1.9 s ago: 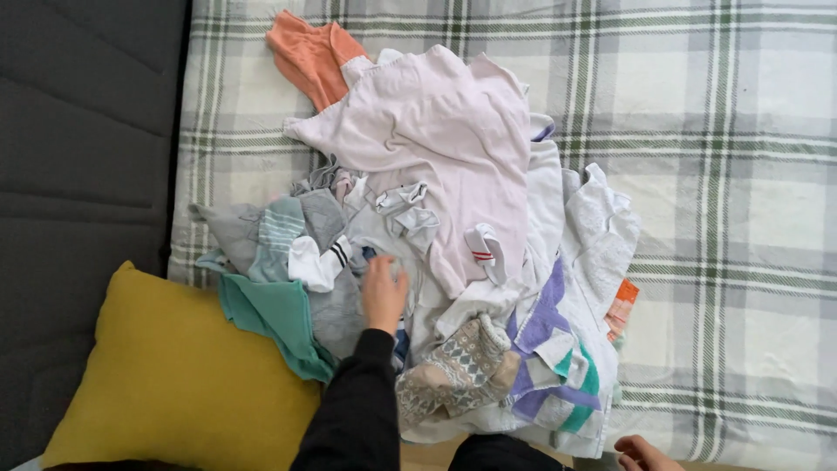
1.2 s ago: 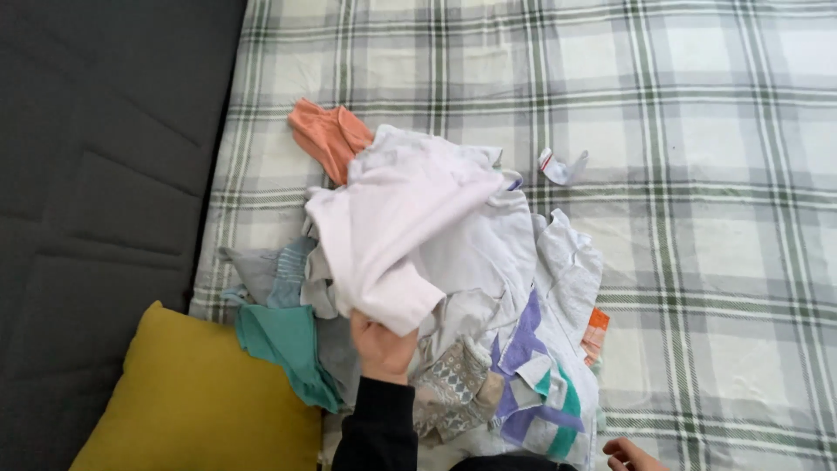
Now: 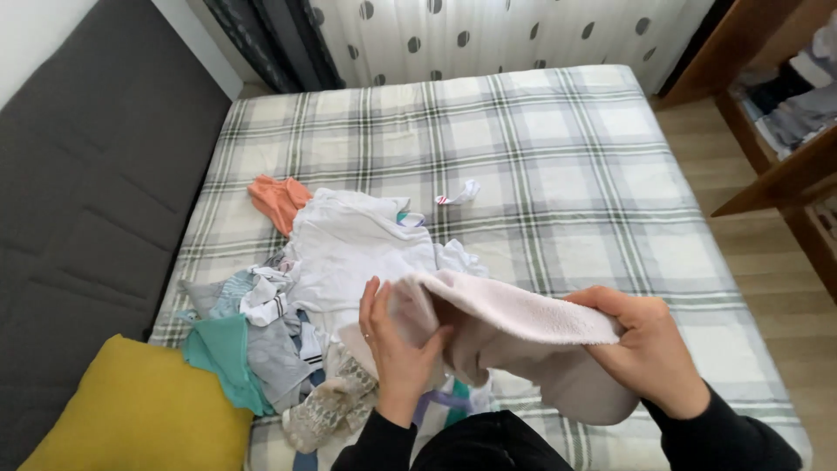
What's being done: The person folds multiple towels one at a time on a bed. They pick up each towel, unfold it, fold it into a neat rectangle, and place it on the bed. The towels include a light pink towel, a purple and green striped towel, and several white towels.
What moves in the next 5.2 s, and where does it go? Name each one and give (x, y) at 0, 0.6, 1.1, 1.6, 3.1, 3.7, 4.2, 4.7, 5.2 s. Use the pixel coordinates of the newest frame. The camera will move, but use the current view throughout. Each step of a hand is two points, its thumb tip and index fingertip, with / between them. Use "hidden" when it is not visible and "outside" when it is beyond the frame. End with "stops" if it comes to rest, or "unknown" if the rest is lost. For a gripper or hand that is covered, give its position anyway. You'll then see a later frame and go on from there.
light pink towel: (510, 338) (724, 381) (674, 323) (780, 263) (637, 352) (669, 348) (694, 351) (753, 266) (708, 318)
left hand: (447, 328)/(385, 286) (470, 324)/(479, 312) (500, 242)/(490, 241) (516, 250)/(520, 235) (470, 301)/(467, 301) (630, 318)/(627, 312) (665, 332)/(650, 331) (688, 211)/(686, 209) (609, 366)/(590, 356)
right hand: (572, 326)/(560, 310) outside outside outside (759, 348)/(759, 345) (697, 413)/(694, 427) (692, 403)/(679, 404) outside/(830, 286) (762, 398)/(772, 385)

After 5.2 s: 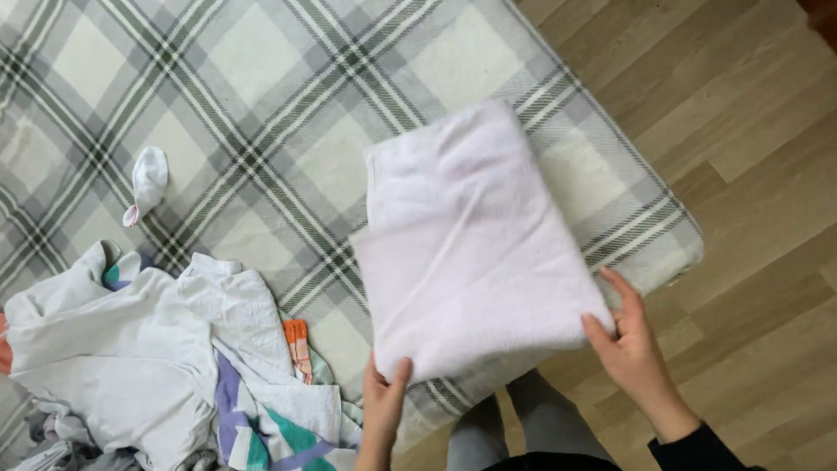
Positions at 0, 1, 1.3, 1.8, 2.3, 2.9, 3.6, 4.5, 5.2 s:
light pink towel: (471, 249) (459, 288) (452, 236) (460, 242) (553, 176) (564, 200) (563, 209) stops
purple and green striped towel: (262, 425) (262, 425) (262, 425) (262, 425) (262, 425) (262, 425) (251, 418) outside outside
left hand: (404, 361)/(391, 342) (407, 381)/(406, 370) (408, 270)/(396, 272) (418, 285)/(405, 293) (446, 213)/(433, 190) (347, 422)/(335, 427) (266, 436)/(262, 422) outside outside
right hand: (585, 320)/(603, 270) (578, 330)/(572, 308) (516, 237)/(541, 222) (513, 232)/(533, 231) (635, 239)/(652, 226) (624, 263)/(627, 256) (433, 373)/(431, 373) outside outside

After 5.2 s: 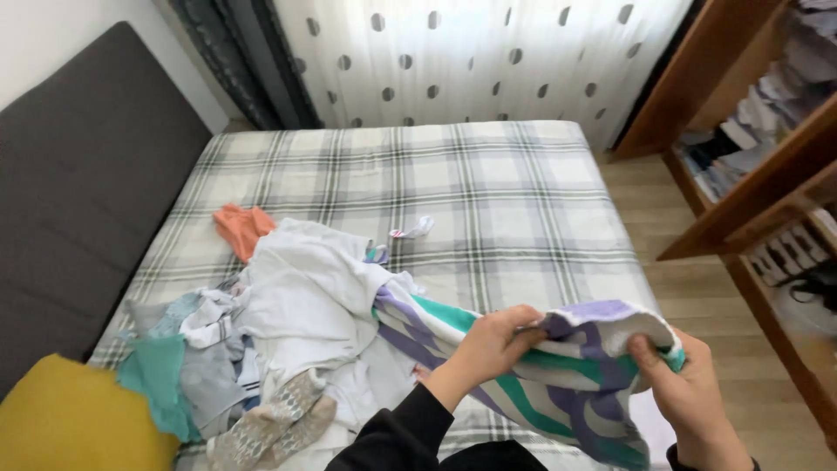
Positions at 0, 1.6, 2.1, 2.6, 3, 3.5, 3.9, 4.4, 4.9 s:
purple and green striped towel: (549, 366) (639, 393) (542, 286) (530, 398) (528, 376) (519, 388) (521, 386) (516, 386) (546, 380)
left hand: (541, 333)/(543, 335) (290, 293)/(287, 283) (433, 316)/(426, 312) (519, 434)/(515, 422) (473, 390)/(474, 376) (525, 391)/(528, 408) (528, 391)/(535, 412) (535, 393)/(540, 407) (445, 398)/(458, 376)

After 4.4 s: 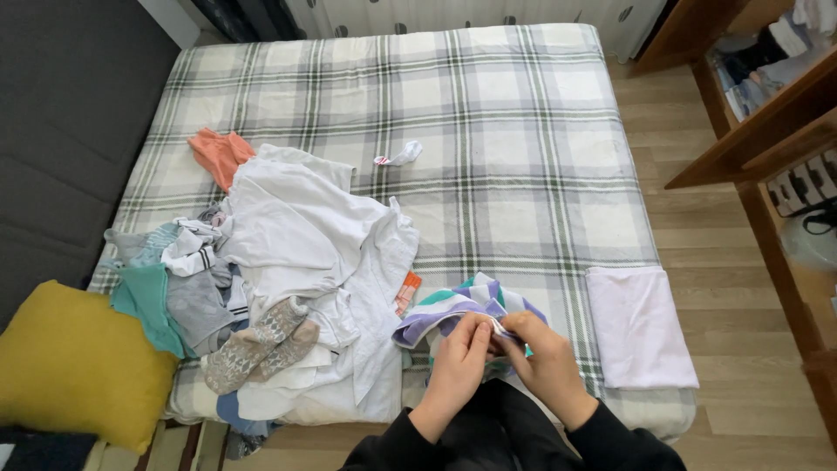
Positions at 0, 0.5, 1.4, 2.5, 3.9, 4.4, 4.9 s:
purple and green striped towel: (468, 317) (503, 310) (509, 282) (507, 312) (513, 310) (512, 305) (512, 318)
left hand: (486, 323)/(490, 337) (410, 324)/(425, 303) (252, 248)/(256, 228) (384, 414)/(383, 398) (415, 263)/(416, 268) (426, 246)/(408, 249) (422, 352)/(426, 326)
right hand: (502, 338)/(502, 328) (603, 291)/(607, 280) unknown

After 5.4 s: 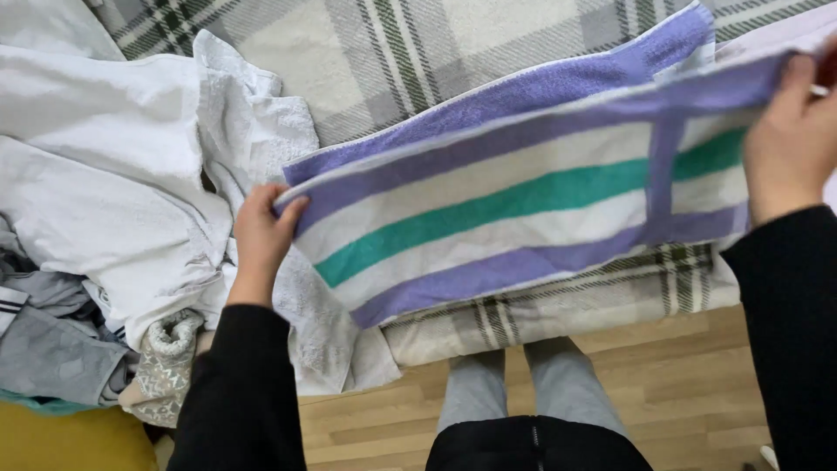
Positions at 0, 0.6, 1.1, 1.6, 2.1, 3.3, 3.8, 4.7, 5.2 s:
purple and green striped towel: (523, 190) (591, 151) (652, 142) outside hidden (577, 282) (564, 231) outside outside
left hand: (303, 200)/(293, 199) (477, 139)/(454, 117) (532, 110)/(497, 88) outside (408, 230)/(411, 221) (425, 216)/(412, 199) (431, 236)/(401, 230) (614, 189)/(614, 175) (476, 330)/(484, 329)
right hand: (807, 60)/(806, 59) (600, 279)/(611, 269) (579, 255)/(577, 248) outside (800, 265)/outside (622, 224)/(627, 217) (582, 232)/(634, 214) (827, 243)/outside (802, 250)/(820, 240)

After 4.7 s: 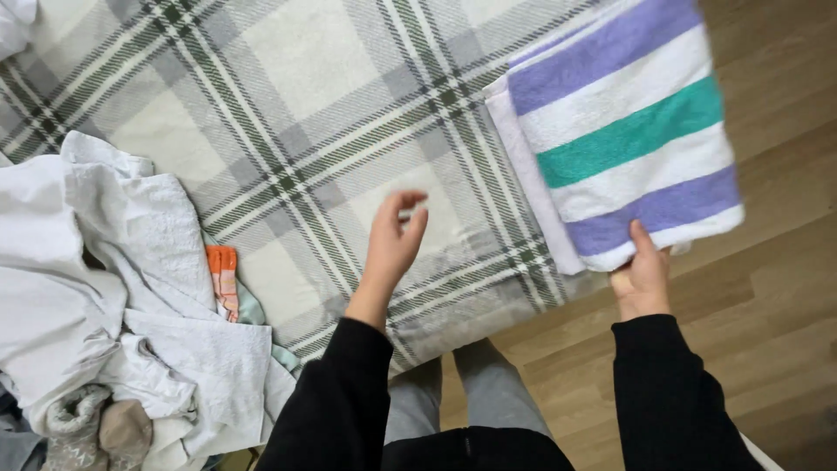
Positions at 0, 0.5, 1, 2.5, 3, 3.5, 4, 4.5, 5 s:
purple and green striped towel: (625, 137) (603, 148) (539, 190) hidden hidden hidden hidden hidden hidden
white terry towel: (177, 288) (177, 288) (177, 288) (106, 459) outside outside outside outside outside
left hand: (423, 209)/(425, 197) (380, 354)/(389, 351) (298, 364)/(264, 363) outside outside outside outside outside outside
right hand: (632, 223)/(655, 208) (627, 231)/(643, 220) (616, 238)/(605, 254) outside outside unknown

